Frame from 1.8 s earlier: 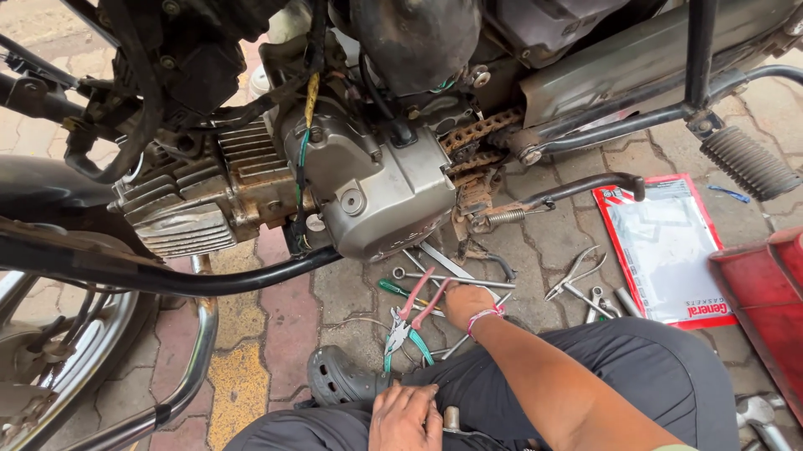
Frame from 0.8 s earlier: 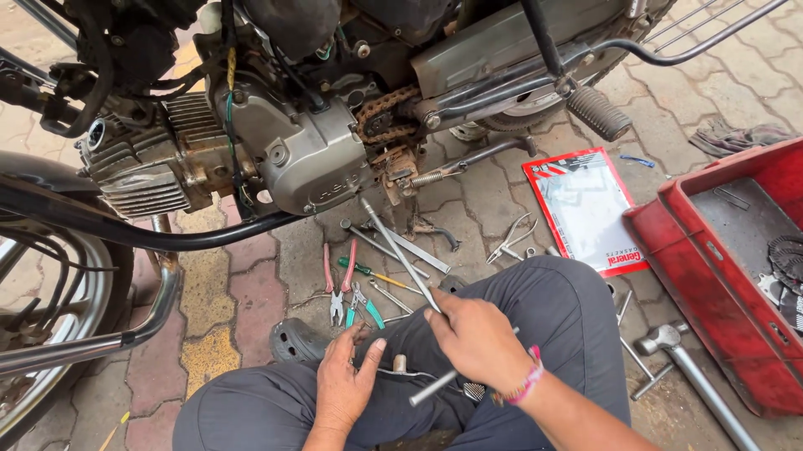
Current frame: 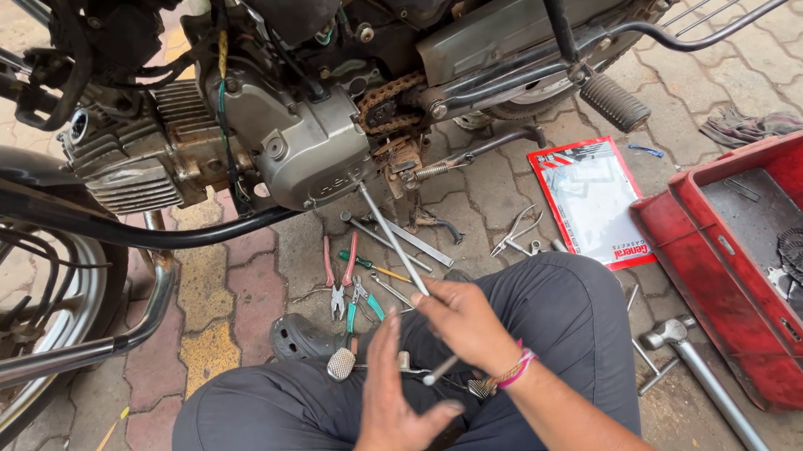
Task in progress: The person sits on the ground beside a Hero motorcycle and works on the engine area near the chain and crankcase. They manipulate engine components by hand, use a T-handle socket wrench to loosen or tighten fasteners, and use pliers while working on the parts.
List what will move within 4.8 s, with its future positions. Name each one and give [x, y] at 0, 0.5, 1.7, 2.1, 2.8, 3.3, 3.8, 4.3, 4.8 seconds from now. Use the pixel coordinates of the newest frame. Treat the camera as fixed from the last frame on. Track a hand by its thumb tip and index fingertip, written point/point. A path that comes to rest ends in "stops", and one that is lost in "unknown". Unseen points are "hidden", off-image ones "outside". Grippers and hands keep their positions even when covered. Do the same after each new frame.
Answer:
long T-handle socket wrench: [404, 259] [398, 251] [391, 218] [454, 276] [624, 297] [664, 293] stops
heel-toe gear shift lever: [406, 368] [406, 368] [406, 368] [406, 368] [410, 384] [406, 383] [377, 363] [383, 236] [374, 216]
left hand: [461, 406]/[390, 318] [469, 328]/[470, 297] [497, 342]/[481, 349] [430, 413]/[403, 325] [401, 396]/[394, 376] [396, 395]/[392, 380] [367, 380]/[360, 373] [372, 254]/[365, 248] [365, 229]/[360, 223]
right hand: [416, 301]/[407, 281] [424, 344]/[412, 319] [425, 396]/[426, 378] [474, 327]/[487, 353] [637, 335]/[647, 336] [663, 295]/[647, 290] [571, 219]/[554, 220] [441, 221]/[435, 219] [383, 224]/[380, 217]

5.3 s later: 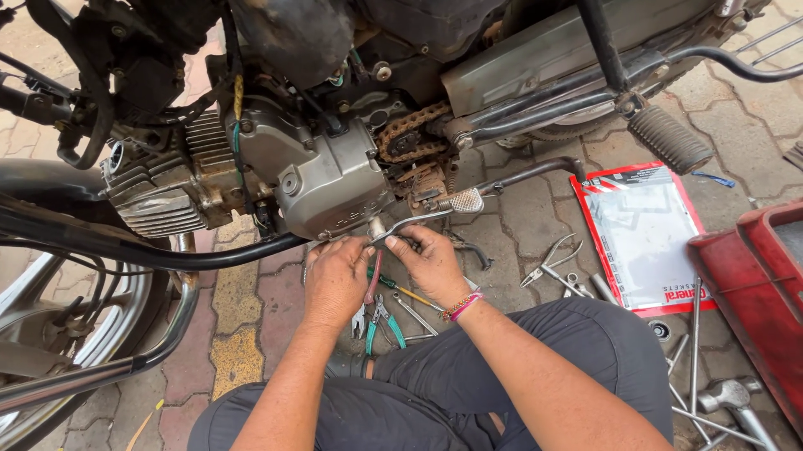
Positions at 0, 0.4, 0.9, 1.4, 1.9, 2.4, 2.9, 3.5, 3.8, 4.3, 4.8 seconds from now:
left hand: [371, 250]/[367, 241] [373, 251]/[370, 242] [373, 248]/[370, 241] [352, 282]/[309, 256] [339, 269]/[309, 255] [334, 281]/[302, 260] [242, 372]/[199, 359] [255, 369]/[215, 355] [257, 366]/[216, 351] [256, 365]/[217, 348] [259, 367]/[222, 349]
right hand: [388, 243]/[390, 241] [390, 244]/[392, 238] [392, 238]/[392, 233] [403, 242]/[395, 232] [381, 245]/[382, 239] [395, 241]/[390, 229] [395, 210]/[387, 213] [387, 227]/[383, 216] stops

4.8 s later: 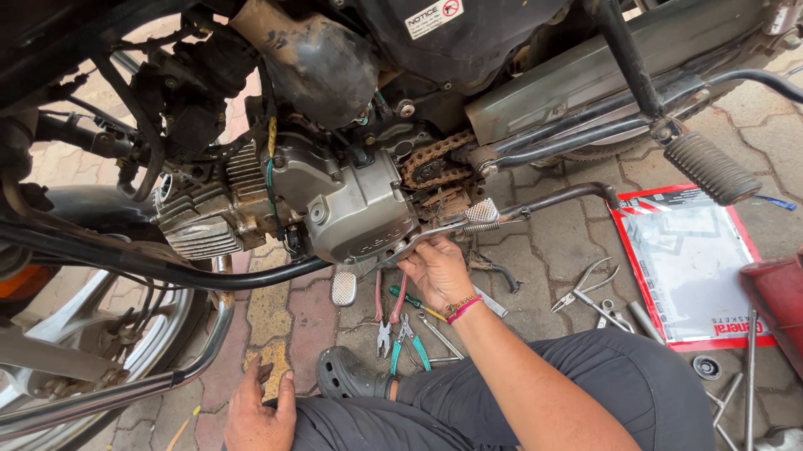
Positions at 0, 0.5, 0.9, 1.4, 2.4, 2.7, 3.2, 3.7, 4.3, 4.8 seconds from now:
left hand: [289, 376]/[255, 357] [389, 302]/[371, 280] [390, 270]/[387, 261] [389, 271]/[392, 262] [373, 284]/[366, 276] [374, 281]/[366, 274] [403, 263]/[386, 259] [398, 269]/[389, 261] [385, 283]/[374, 268] [260, 380]/[231, 366]

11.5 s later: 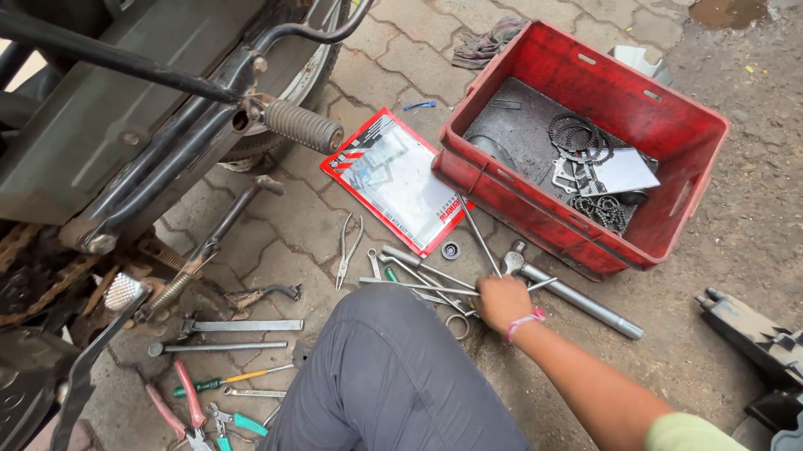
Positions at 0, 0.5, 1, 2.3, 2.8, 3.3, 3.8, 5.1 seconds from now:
motorcycle side stand: [221, 233] [221, 233] [221, 233] [221, 233] [262, 246] [281, 308] [283, 308] [278, 314]
steel T-handle socket wrench: [427, 288] [463, 259] [466, 258] hidden hidden hidden hidden hidden
dark-shaft T-handle socket wrench: [433, 272] [433, 272] [450, 286] [403, 267] [386, 256] [382, 269] [397, 275] [435, 266]
right hand: [472, 298]/[484, 292] [489, 296]/[501, 304] [505, 306]/[512, 287] [417, 253]/[432, 254] [413, 247]/[427, 246] [412, 254]/[429, 252] [418, 253]/[432, 248] [445, 255]/[455, 253]

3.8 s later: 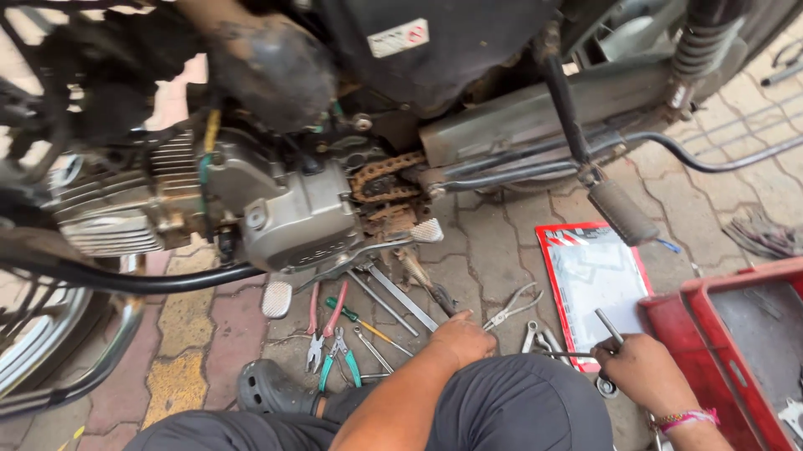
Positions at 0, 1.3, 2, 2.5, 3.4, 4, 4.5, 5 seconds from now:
dark-shaft T-handle socket wrench: [575, 355] [610, 376] outside hidden hidden hidden hidden hidden
left hand: [489, 353]/[484, 350] [471, 353]/[477, 352] [402, 366]/[390, 339] [326, 278]/[331, 269] [334, 276]/[319, 273] [339, 271]/[336, 268] stops
right hand: [595, 351]/[606, 357] [615, 372]/[622, 378] [632, 420]/[618, 420] [641, 412]/[642, 404] [351, 255]/[346, 248] [352, 251]/[345, 249] [355, 251]/[349, 247] [355, 249]/[348, 241]

